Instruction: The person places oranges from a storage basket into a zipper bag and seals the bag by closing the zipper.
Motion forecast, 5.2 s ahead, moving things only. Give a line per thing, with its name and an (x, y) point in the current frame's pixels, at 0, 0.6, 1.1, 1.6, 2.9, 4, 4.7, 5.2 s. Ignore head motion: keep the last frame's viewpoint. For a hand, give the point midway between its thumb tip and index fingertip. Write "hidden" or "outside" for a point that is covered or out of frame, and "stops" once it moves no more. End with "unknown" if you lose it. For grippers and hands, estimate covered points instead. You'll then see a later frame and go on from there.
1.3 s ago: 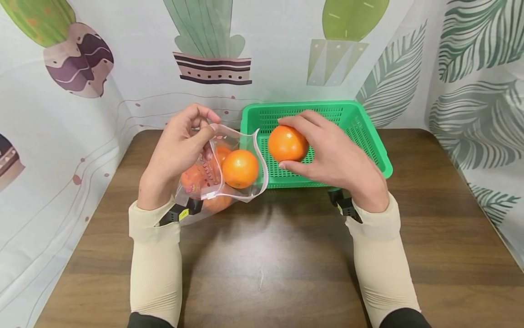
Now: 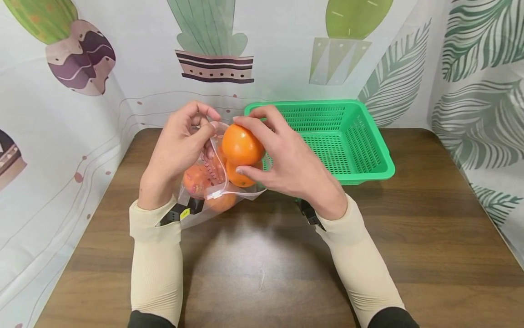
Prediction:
orange: (242, 145) (234, 143) (229, 144) (227, 144) (221, 144) (225, 146) (225, 152) (226, 156)
left hand: (217, 121) (217, 120) (214, 117) (212, 117) (199, 109) (182, 119) (171, 123) (193, 125)
right hand: (238, 147) (235, 144) (235, 147) (233, 149) (253, 152) (253, 148) (268, 139) (262, 145)

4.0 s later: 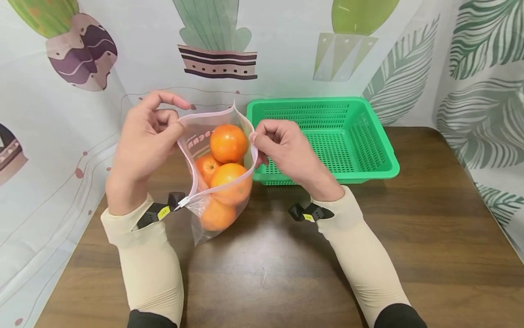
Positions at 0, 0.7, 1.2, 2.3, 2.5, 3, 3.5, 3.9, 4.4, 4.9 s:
orange: (228, 144) (228, 149) (230, 153) (227, 151) (226, 151) (226, 151) (225, 168) (225, 174) (231, 186) hidden
clear zipper bag with oranges: (219, 171) (222, 177) (227, 180) (221, 180) (222, 181) (222, 182) (234, 197) (241, 199) (257, 205) (274, 215)
left hand: (185, 116) (174, 119) (197, 122) (186, 115) (186, 115) (187, 119) (198, 145) (206, 149) (226, 148) (300, 187)
right hand: (257, 146) (273, 137) (266, 143) (268, 164) (247, 178) (249, 178) (264, 177) (273, 179) (293, 175) (307, 178)

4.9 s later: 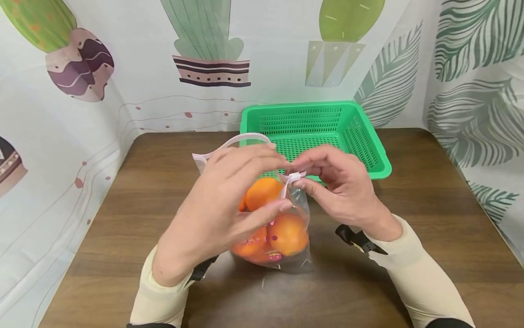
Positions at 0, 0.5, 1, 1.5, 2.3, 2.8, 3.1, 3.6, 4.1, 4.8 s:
orange: hidden hidden hidden hidden hidden hidden hidden (250, 211) (253, 201) (254, 200)
clear zipper bag with oranges: (267, 215) (275, 224) (280, 228) (288, 232) (291, 227) (290, 225) (287, 223) (287, 219) (286, 212) (286, 210)
left hand: (290, 186) (295, 193) (295, 197) (301, 199) (289, 193) (278, 195) (271, 195) (253, 193) (229, 190) (209, 187)
right hand: (298, 178) (306, 196) (308, 201) (320, 203) (348, 194) (349, 195) (357, 192) (367, 183) (375, 174) (376, 172)

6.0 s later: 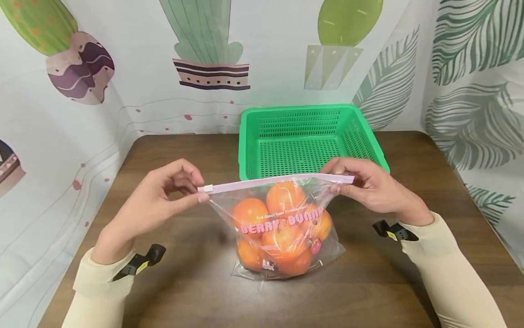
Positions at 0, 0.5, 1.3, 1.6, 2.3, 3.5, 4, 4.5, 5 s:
orange: (251, 216) (252, 216) (254, 220) (256, 225) (235, 221) (164, 174) (163, 155) (168, 147) (172, 146)
clear zipper bag with oranges: (282, 226) (283, 224) (286, 228) (286, 234) (271, 228) (194, 188) (186, 170) (187, 163) (187, 162)
left hand: (206, 194) (243, 217) (243, 218) (239, 218) (228, 197) (161, 150) (161, 140) (166, 137) (167, 139)
right hand: (336, 189) (331, 187) (321, 191) (320, 198) (303, 190) (236, 146) (222, 137) stops

